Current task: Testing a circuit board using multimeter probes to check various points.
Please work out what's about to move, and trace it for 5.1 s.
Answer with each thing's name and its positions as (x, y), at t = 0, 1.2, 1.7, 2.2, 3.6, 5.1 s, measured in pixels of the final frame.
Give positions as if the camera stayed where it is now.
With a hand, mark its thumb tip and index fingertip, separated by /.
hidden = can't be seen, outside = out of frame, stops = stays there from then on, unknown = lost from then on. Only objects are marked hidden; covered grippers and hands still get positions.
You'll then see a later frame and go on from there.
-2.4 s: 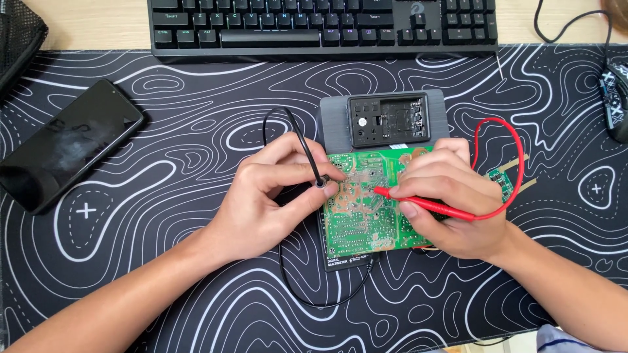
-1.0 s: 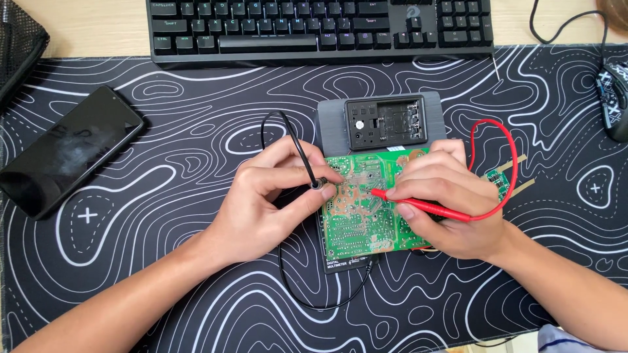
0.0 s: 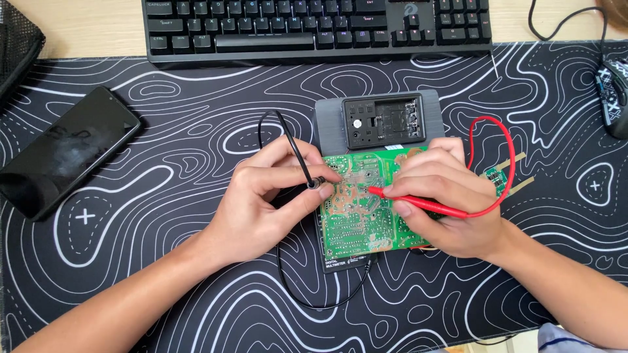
black multimeter probe: (310, 179) (317, 182) (315, 175) (328, 191) (323, 184) (321, 182)
left hand: (328, 188)/(341, 179) (329, 189)/(341, 184) (328, 187)/(328, 201) (324, 193)/(334, 187) stops

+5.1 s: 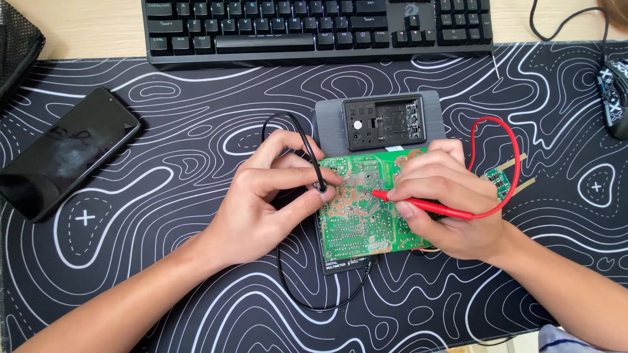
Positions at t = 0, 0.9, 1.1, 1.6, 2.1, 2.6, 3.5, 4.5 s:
black multimeter probe: (321, 183) (320, 183) (322, 185) (314, 171) (303, 147) (316, 163) (322, 172) (324, 175)
left hand: (329, 192)/(339, 187) (330, 191)/(341, 184) (328, 193)/(335, 192) (327, 187)/(338, 185) (319, 175)/(335, 170) (324, 184)/(316, 197) (327, 189)/(329, 190) (327, 189)/(332, 186)

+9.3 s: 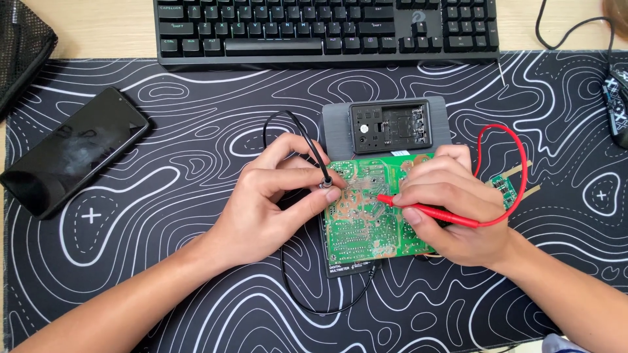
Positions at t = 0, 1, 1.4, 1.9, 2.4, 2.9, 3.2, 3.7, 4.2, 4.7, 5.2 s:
black multimeter probe: (326, 180) (323, 175) (321, 174) (321, 173) (322, 175) (327, 182) (325, 179) (323, 177) (331, 185) (321, 171) (317, 162)
left hand: (334, 193)/(345, 186) (334, 191)/(343, 188) (333, 190)/(341, 193) (333, 190)/(342, 189) (334, 191)/(340, 194) (334, 194)/(345, 187) (334, 192)/(338, 197) (333, 191)/(343, 190) (334, 195)/(346, 188) (332, 189)/(331, 203) (330, 186)/(341, 187)

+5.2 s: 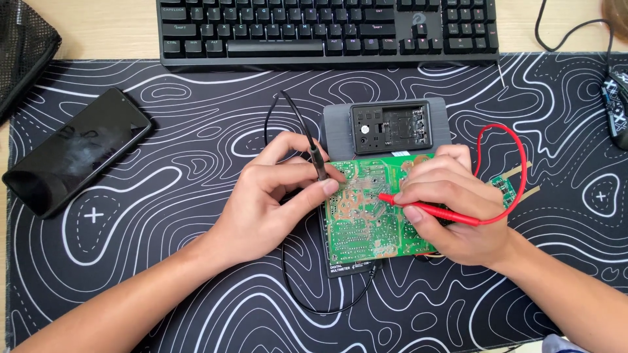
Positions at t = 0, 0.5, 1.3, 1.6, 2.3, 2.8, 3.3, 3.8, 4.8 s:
red multimeter probe: (429, 209) (429, 210) (429, 210) (429, 210) (428, 210) (429, 210) (429, 212) (430, 211) (442, 212)
black multimeter probe: (318, 162) (321, 166) (333, 188) (313, 156) (311, 154) (339, 190) (331, 179) (327, 179) (323, 176)
left hand: (331, 186)/(342, 187) (332, 187)/(341, 192) (334, 196)/(344, 191) (329, 182)/(342, 177) (330, 182)/(342, 177) (335, 196)/(344, 190) (334, 193)/(338, 196) (335, 193)/(339, 198) (334, 191)/(324, 209)
right hand: (404, 206)/(400, 203) (405, 206)/(400, 203) (406, 206)/(401, 203) (405, 205)/(399, 202) (406, 205)/(399, 202) (406, 206)/(401, 203) (405, 207)/(401, 204) (408, 205)/(401, 204) (420, 203)/(413, 204)

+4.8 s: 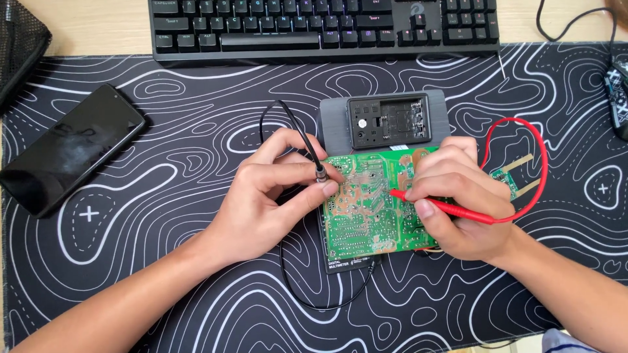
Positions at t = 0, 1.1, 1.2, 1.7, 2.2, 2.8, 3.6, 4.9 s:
red multimeter probe: (442, 207) (433, 192) (431, 189) (420, 159) (415, 156) (417, 143) stops
black multimeter probe: (320, 172) (317, 171) (319, 172) (325, 173) (330, 178) (323, 168) (313, 160) (328, 172)
left hand: (331, 186)/(321, 205) (331, 187)/(332, 199) (331, 186)/(331, 198) (332, 188)/(340, 187) (333, 189)/(345, 178) (332, 185)/(341, 184) (329, 181)/(336, 187) (333, 188)/(338, 182)
right hand: (419, 198)/(412, 199) (409, 186)/(404, 182) (405, 185)/(400, 180) (388, 179)/(388, 170) (378, 177)/(381, 163) (380, 170)/(384, 162) stops

